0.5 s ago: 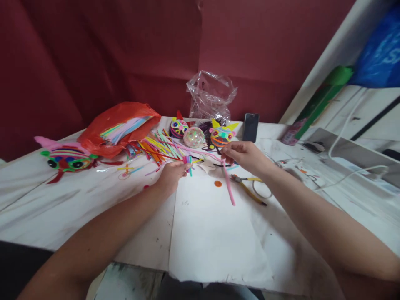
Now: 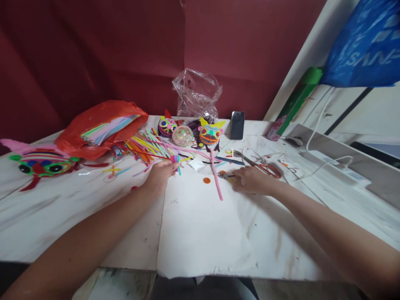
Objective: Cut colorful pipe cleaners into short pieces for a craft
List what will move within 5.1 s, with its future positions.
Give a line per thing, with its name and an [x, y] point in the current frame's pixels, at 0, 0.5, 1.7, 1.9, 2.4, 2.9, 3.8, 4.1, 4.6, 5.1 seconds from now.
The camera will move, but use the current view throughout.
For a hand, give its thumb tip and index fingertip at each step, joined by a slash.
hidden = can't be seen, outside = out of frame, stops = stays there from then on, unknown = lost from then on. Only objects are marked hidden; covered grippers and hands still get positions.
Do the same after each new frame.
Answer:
small bundle of short pink and blue pipe cleaner pieces: [176, 163] [180, 165] [183, 169] [184, 169] [185, 170] [184, 169] [183, 168] [181, 167] [181, 166] [178, 164]
yellow-handled cutting pliers: [233, 178] [208, 181] [199, 183] [199, 184] [200, 185] [201, 185] [199, 184] [197, 184] [201, 188] [201, 186]
left hand: [182, 165]/[177, 168] [186, 167]/[181, 171] [189, 171]/[185, 174] [190, 174]/[185, 176] [191, 175]/[186, 176] [190, 174]/[186, 175] [187, 173]/[185, 176] [187, 170]/[183, 174] [185, 170]/[181, 175] [185, 168]/[182, 170]
right hand: [235, 187]/[232, 179] [215, 185]/[209, 185] [207, 189]/[207, 193] [207, 190]/[207, 194] [208, 190]/[207, 194] [209, 190]/[207, 192] [207, 189]/[207, 193] [202, 189]/[207, 194] [203, 188]/[205, 197] [208, 191]/[203, 189]

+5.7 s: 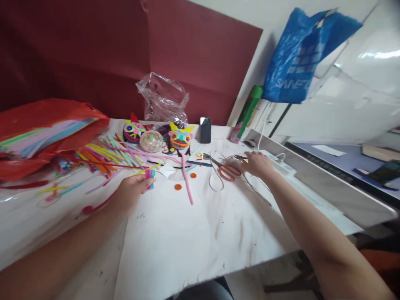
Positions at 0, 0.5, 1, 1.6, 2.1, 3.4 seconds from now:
small bundle of short pink and blue pipe cleaner pieces: [151, 177] [149, 179] [145, 182] [153, 184] [155, 188] [154, 189]
yellow-handled cutting pliers: [245, 159] [233, 160] [208, 175] [213, 180] stops
left hand: [154, 181]/[151, 181] [154, 183]/[153, 185] [153, 186]/[150, 191] [155, 189]/[154, 194] [158, 192]/[156, 198] [160, 194]/[161, 199]
right hand: [241, 162]/[244, 159] [234, 161]/[232, 164] [211, 179]/[213, 174] [155, 185]/[157, 185] [151, 187]/[157, 190] [154, 186]/[157, 191]

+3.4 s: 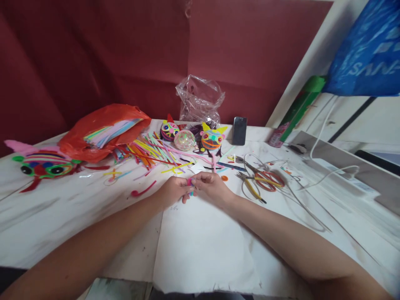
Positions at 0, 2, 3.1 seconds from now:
small bundle of short pink and blue pipe cleaner pieces: [191, 183] [144, 169] [140, 166]
left hand: [195, 189]/[195, 194] [144, 171]/[148, 176] [142, 167]/[144, 170]
right hand: [192, 180]/[193, 185] [199, 165]/[202, 171] [177, 161]/[177, 164]

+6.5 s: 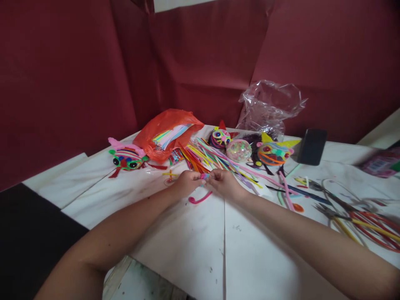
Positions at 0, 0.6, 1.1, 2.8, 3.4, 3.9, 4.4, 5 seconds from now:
small bundle of short pink and blue pipe cleaner pieces: [204, 178] [200, 172] hidden hidden [276, 195] [298, 207] [282, 209] [243, 179]
long green pipe cleaner: hidden hidden [162, 142] [188, 147] [238, 272] [284, 288] [278, 291] [244, 267]
right hand: [205, 179]/[210, 184] [201, 172]/[203, 175] [168, 136]/[165, 138] [222, 138]/[222, 139] [300, 208]/[291, 206] [310, 212]/[303, 211] [300, 212]/[287, 210] [361, 175]/[359, 182]

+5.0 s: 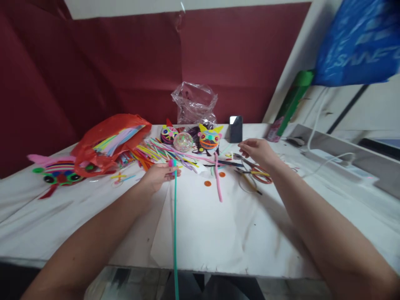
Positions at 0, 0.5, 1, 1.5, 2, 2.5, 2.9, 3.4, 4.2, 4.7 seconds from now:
small bundle of short pink and blue pipe cleaner pieces: [173, 165] [174, 166] [179, 171] [180, 173] [183, 176] [183, 176] [181, 173] [182, 174] [173, 168] [170, 166]
yellow-handled cutting pliers: [249, 178] [248, 176] [216, 174] [194, 189] [193, 192] [193, 192] [194, 190] [196, 191] [212, 169] [236, 164]
long green pipe cleaner: [175, 232] [178, 234] [180, 237] [180, 240] [180, 245] [172, 247] [171, 247] [171, 249] [161, 156] [161, 156]
left hand: [177, 169]/[178, 169] [179, 170]/[179, 170] [184, 175]/[182, 176] [188, 178]/[185, 179] [190, 180]/[186, 183] [189, 181]/[186, 182] [187, 177]/[184, 178] [188, 179]/[185, 180] [180, 168]/[178, 169] [178, 165]/[176, 167]
right hand: [238, 144]/[240, 149] [245, 182]/[249, 177] [223, 177]/[221, 180] [204, 194]/[206, 199] [205, 196]/[207, 202] [205, 197]/[207, 200] [202, 193]/[201, 191] [203, 194]/[202, 191] [216, 172]/[216, 168] [233, 167]/[237, 164]

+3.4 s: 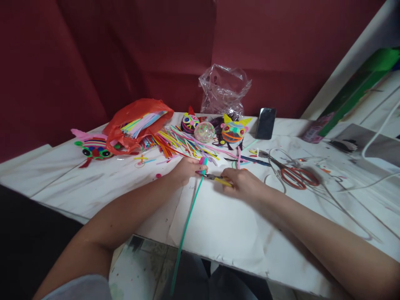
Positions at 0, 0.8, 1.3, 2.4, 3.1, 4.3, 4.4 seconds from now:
small bundle of short pink and blue pipe cleaner pieces: [204, 163] [195, 155] [192, 153] [221, 188] [221, 188] [205, 164] [205, 165]
yellow-handled cutting pliers: [221, 181] [239, 162] [266, 159] [238, 158] stops
long green pipe cleaner: [184, 231] [181, 142] stops
left hand: [210, 168]/[206, 169] [202, 156]/[199, 157] [200, 152]/[197, 154] [216, 186]/[221, 190] [213, 185]/[219, 189] [210, 168]/[208, 170] [210, 169]/[209, 171]
right hand: [223, 186]/[222, 183] [240, 166]/[239, 162] [259, 163]/[263, 160] [196, 139]/[196, 141] [206, 139]/[206, 144] [203, 144]/[203, 147] [203, 141]/[203, 145]

